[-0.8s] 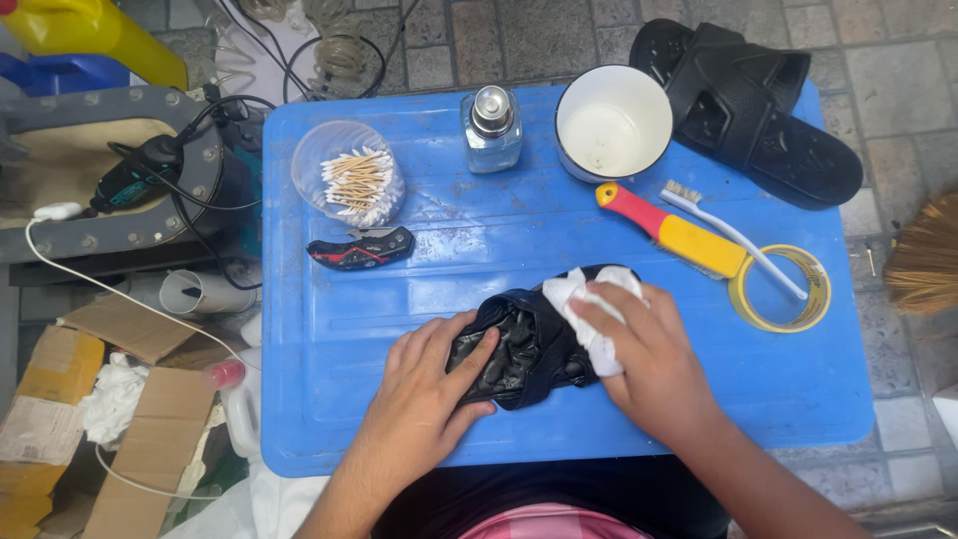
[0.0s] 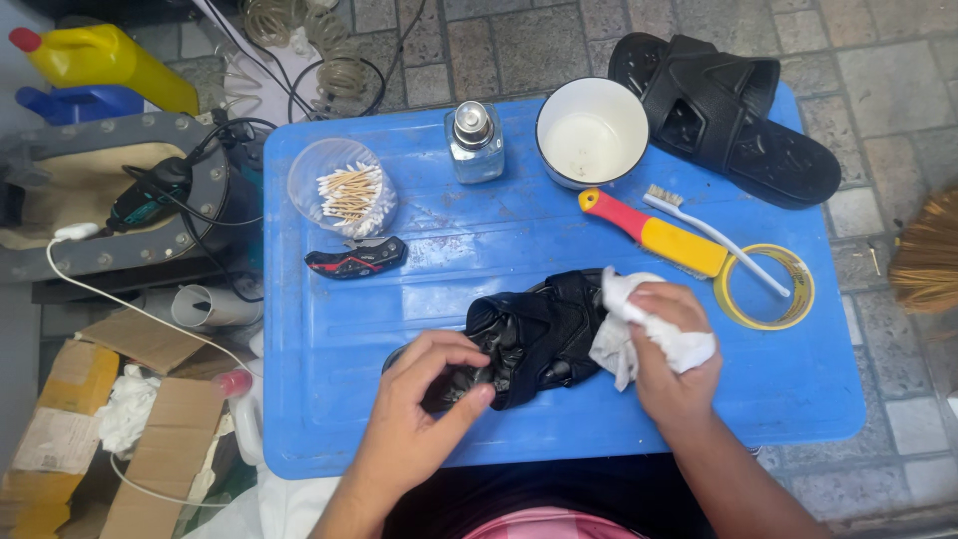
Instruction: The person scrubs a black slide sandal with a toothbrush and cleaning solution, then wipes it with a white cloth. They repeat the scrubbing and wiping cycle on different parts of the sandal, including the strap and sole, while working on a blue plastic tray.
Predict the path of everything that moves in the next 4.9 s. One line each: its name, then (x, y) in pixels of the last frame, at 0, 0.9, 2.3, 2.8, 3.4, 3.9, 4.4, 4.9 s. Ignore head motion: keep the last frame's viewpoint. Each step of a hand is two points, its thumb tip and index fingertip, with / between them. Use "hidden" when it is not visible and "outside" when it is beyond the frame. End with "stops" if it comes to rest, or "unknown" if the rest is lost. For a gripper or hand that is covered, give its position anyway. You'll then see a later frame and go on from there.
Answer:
black slide sandal: (512, 344) (474, 302) (490, 330) (493, 337) (499, 318) (497, 312) stops
white cloth: (644, 326) (630, 291) (530, 334) (534, 339) (536, 348) (530, 352) (549, 348) (540, 341)
left hand: (488, 396)/(483, 350) (536, 324)/(526, 310) (536, 371)/(528, 339) (521, 437)/(520, 400) (442, 351)/(426, 320) stops
right hand: (627, 324)/(628, 297) (627, 284)/(630, 259) (477, 384)/(440, 355) (479, 414)/(469, 382) (458, 400)/(468, 374) (478, 383)/(478, 350) (495, 384)/(464, 343) (454, 374)/(438, 344)

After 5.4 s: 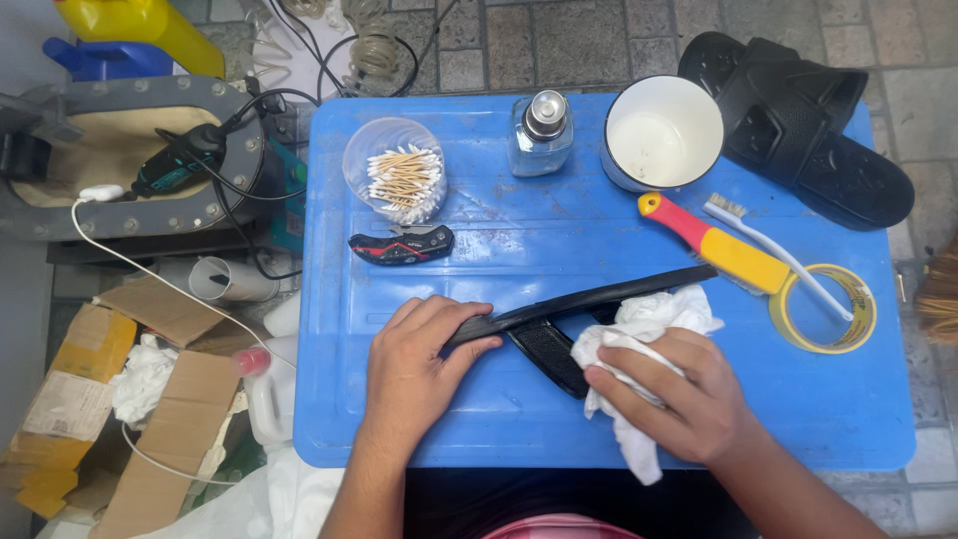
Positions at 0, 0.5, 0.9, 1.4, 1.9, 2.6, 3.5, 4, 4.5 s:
black slide sandal: (557, 325) (559, 325) (558, 323) (560, 311) (559, 305) (575, 315) (584, 333) (588, 334) (569, 317)
white cloth: (641, 359) (676, 329) (652, 364) (605, 355) (587, 350) (724, 351) (730, 357) stops
left hand: (501, 342)/(487, 306) (502, 340)/(487, 304) (503, 339)/(488, 303) (498, 338)/(485, 300) (493, 342)/(487, 301) (491, 318)/(493, 300) (508, 337)/(501, 328) (532, 375)/(530, 324) (522, 339)/(516, 318)
right hand: (610, 387)/(594, 365) (637, 330)/(693, 283) (644, 334)/(675, 311) (564, 362)/(545, 309) (525, 353)/(503, 324) (677, 319)/(725, 243) (680, 320)/(700, 286) (679, 318)/(701, 282) (724, 332)/(766, 333)

